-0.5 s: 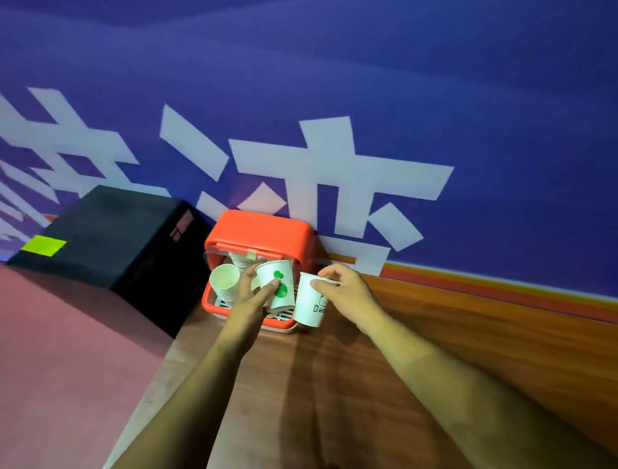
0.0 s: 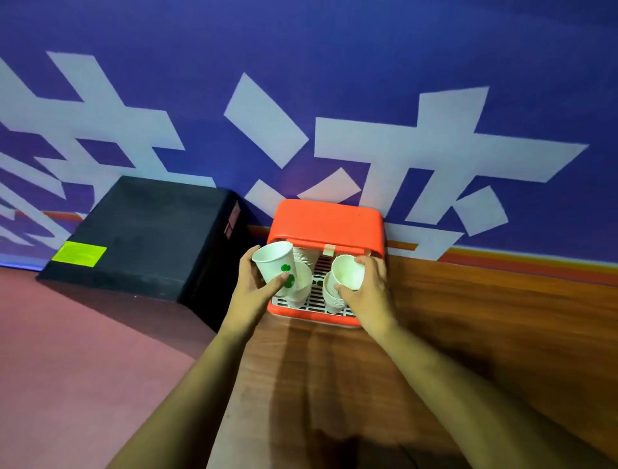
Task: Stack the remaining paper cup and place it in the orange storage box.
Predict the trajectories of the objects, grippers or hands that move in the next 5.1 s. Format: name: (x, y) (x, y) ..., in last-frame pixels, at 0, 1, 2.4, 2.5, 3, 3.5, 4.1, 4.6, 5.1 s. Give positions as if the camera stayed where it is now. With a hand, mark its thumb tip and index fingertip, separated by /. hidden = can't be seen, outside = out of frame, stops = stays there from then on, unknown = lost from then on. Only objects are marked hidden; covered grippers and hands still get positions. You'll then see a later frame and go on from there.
white paper cup with green print: (276, 268) (292, 271) (293, 279) stops
white paper cup with black lettering: (348, 274) (349, 286) (343, 284) (344, 283) (346, 285) (346, 287) (335, 285) stops
clear storage box lid with orange handle: (315, 248) (315, 248) (315, 248) (315, 248) (315, 248) (315, 248) (317, 247) (312, 271) (315, 283)
left hand: (290, 277)/(264, 248) (298, 286)/(283, 252) (338, 289)/(331, 269) (337, 288)/(331, 270) (337, 286)/(335, 270) (334, 287)/(334, 271) (286, 261)/(279, 236) (283, 294)/(279, 262) (286, 284)/(269, 280)
right hand: (336, 289)/(354, 263) (337, 302)/(362, 278) (362, 287)/(357, 281) (361, 288)/(358, 282) (362, 291)/(361, 285) (361, 291)/(357, 284) (332, 274)/(341, 246) (329, 310)/(337, 283) (335, 319)/(336, 293)

